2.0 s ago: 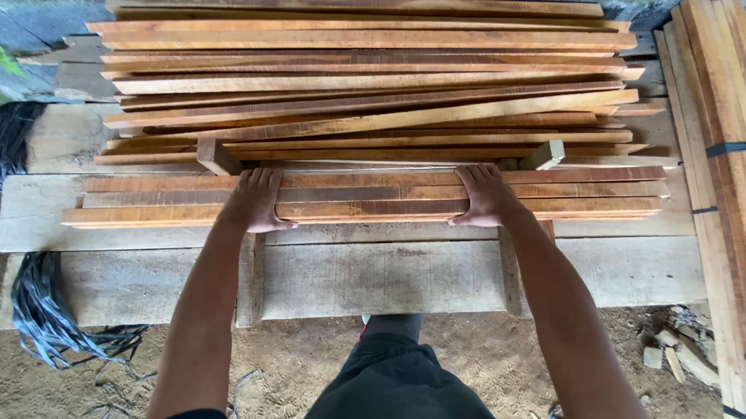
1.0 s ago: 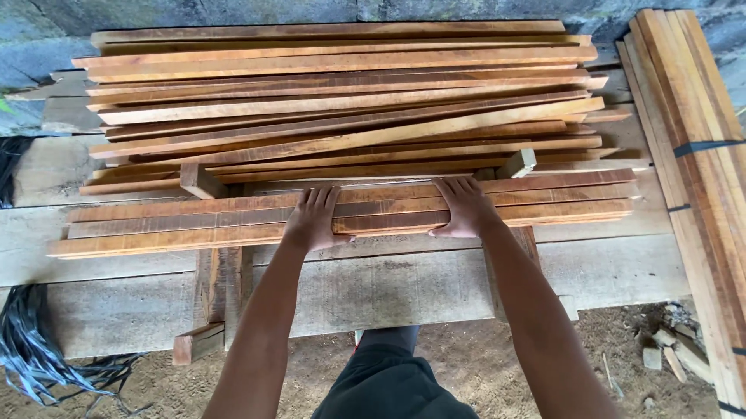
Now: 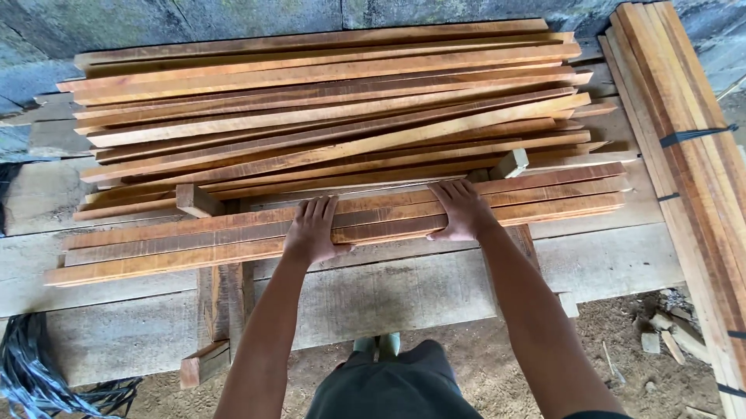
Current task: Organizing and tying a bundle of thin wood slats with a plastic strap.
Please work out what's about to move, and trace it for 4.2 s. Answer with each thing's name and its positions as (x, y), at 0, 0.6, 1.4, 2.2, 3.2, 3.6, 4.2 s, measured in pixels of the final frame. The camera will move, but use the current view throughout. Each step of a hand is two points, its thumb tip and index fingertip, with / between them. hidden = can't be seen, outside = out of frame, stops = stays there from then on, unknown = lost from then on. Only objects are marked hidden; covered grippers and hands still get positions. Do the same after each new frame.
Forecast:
untied bundle of thin wood slats: (350, 221) (354, 222) (361, 224) (379, 222) (377, 221) stops
left hand: (348, 255)/(335, 198) (367, 248)/(359, 190) (428, 243)/(427, 185) (469, 239)/(477, 188) (490, 228)/(459, 186) (475, 235)/(460, 183) (474, 235)/(459, 182)
right hand: (434, 237)/(430, 186) (437, 242)/(433, 188) (551, 229)/(549, 173) (556, 228)/(554, 176) (538, 226)/(542, 172) (539, 224)/(536, 175) (506, 226)/(502, 191)

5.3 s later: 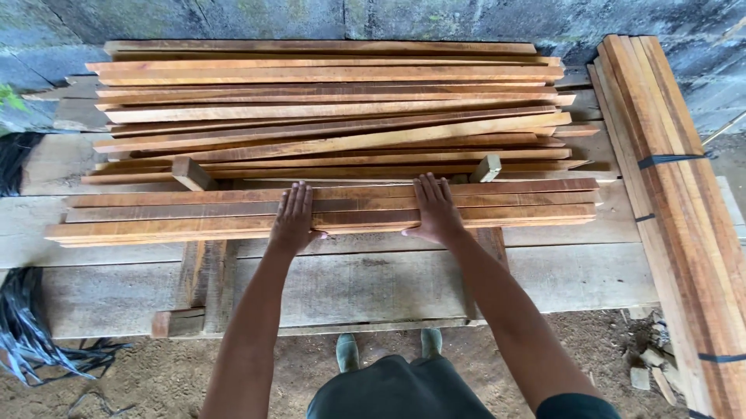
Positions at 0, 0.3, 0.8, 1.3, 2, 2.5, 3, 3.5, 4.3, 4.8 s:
untied bundle of thin wood slats: (336, 209) (342, 209) (339, 211) (337, 212) (337, 211) (331, 215) (325, 214) (321, 215) (324, 213) (303, 216)
left hand: (319, 238)/(309, 187) (302, 239)/(299, 188) (303, 239)/(299, 191) (300, 242)/(295, 192) (297, 239)/(300, 192) (201, 244)/(198, 201) (200, 246)/(189, 202) (202, 244)/(187, 195) (206, 246)/(192, 198) (170, 245)/(170, 204)
right hand: (408, 235)/(414, 181) (418, 232)/(421, 178) (420, 235)/(421, 184) (350, 238)/(347, 187) (347, 238)/(353, 185) (278, 245)/(281, 191) (274, 245)/(273, 193) (271, 242)/(274, 192) (262, 245)/(272, 190) (213, 248)/(215, 192)

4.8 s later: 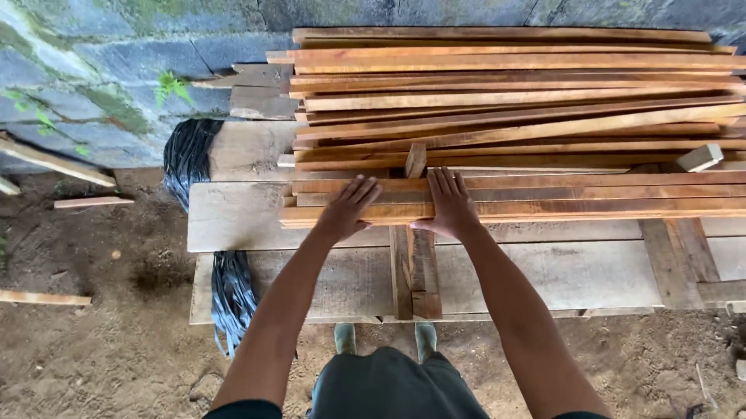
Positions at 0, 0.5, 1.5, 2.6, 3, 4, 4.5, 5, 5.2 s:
left hand: (367, 225)/(379, 184) (350, 229)/(354, 184) (296, 237)/(266, 212) (304, 227)/(281, 216) (303, 226)/(281, 214) (291, 221)/(281, 208) (280, 219)/(282, 211) (276, 207)/(285, 199) (271, 208)/(284, 199)
right hand: (417, 228)/(429, 174) (418, 228)/(429, 176) (435, 222)/(435, 204) (437, 220)/(434, 205) (435, 222)/(434, 207) (439, 221)/(441, 205) (432, 219)/(442, 204) (430, 213)/(441, 190) (436, 211)/(435, 190)

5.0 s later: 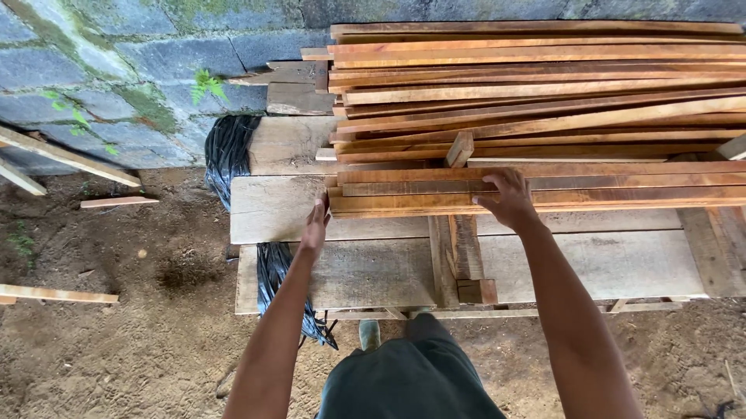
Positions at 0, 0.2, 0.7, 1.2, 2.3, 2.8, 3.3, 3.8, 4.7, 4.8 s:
left hand: (318, 201)/(324, 194) (316, 201)/(325, 193) (315, 207)/(320, 201) (311, 209)/(318, 196) (323, 203)/(328, 199) (324, 207)/(328, 203) (326, 206)/(330, 204) (320, 206)/(327, 195) (324, 221)/(324, 196) (324, 215)/(326, 195)
right hand: (473, 203)/(483, 180) (478, 201)/(477, 180) (497, 196)/(499, 183) (494, 201)/(496, 186) (487, 203)/(490, 186) (479, 205)/(485, 188) (484, 203)/(485, 188) stops

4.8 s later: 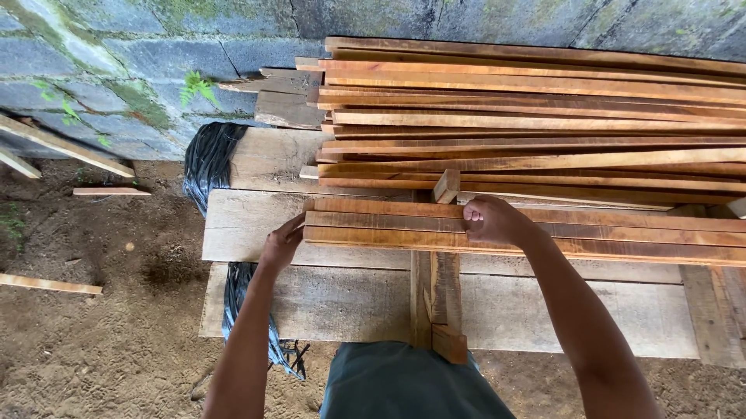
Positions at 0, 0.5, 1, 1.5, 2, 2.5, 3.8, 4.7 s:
left hand: (301, 235)/(304, 215) (296, 224)/(302, 215) (289, 209)/(301, 201) (288, 214)/(299, 203) (290, 214)/(301, 206) (294, 216)/(301, 220) (301, 204)/(308, 205) (301, 202)/(310, 196)
right hand: (471, 237)/(473, 221) (465, 230)/(472, 219) (476, 215)/(489, 214) (475, 213)/(488, 212) (465, 213)/(478, 211) (466, 213)/(477, 209) (478, 218)/(487, 207) (475, 217)/(482, 206)

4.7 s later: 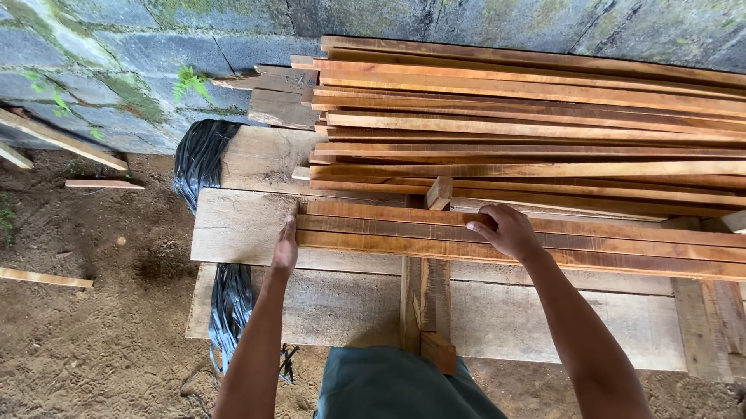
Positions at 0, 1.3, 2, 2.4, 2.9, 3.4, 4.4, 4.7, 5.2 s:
left hand: (296, 207)/(306, 200) (361, 262)/(366, 203) (363, 255)/(371, 205) (367, 253)/(377, 211) (364, 253)/(375, 210) (416, 257)/(437, 224) (454, 260)/(458, 212) (468, 263)/(470, 212) (487, 261)/(510, 215)
right hand: (473, 226)/(481, 215) (453, 257)/(463, 206) (459, 264)/(461, 211) (452, 265)/(459, 206) (451, 265)/(459, 207) (451, 259)/(461, 202) (599, 277)/(611, 219) stops

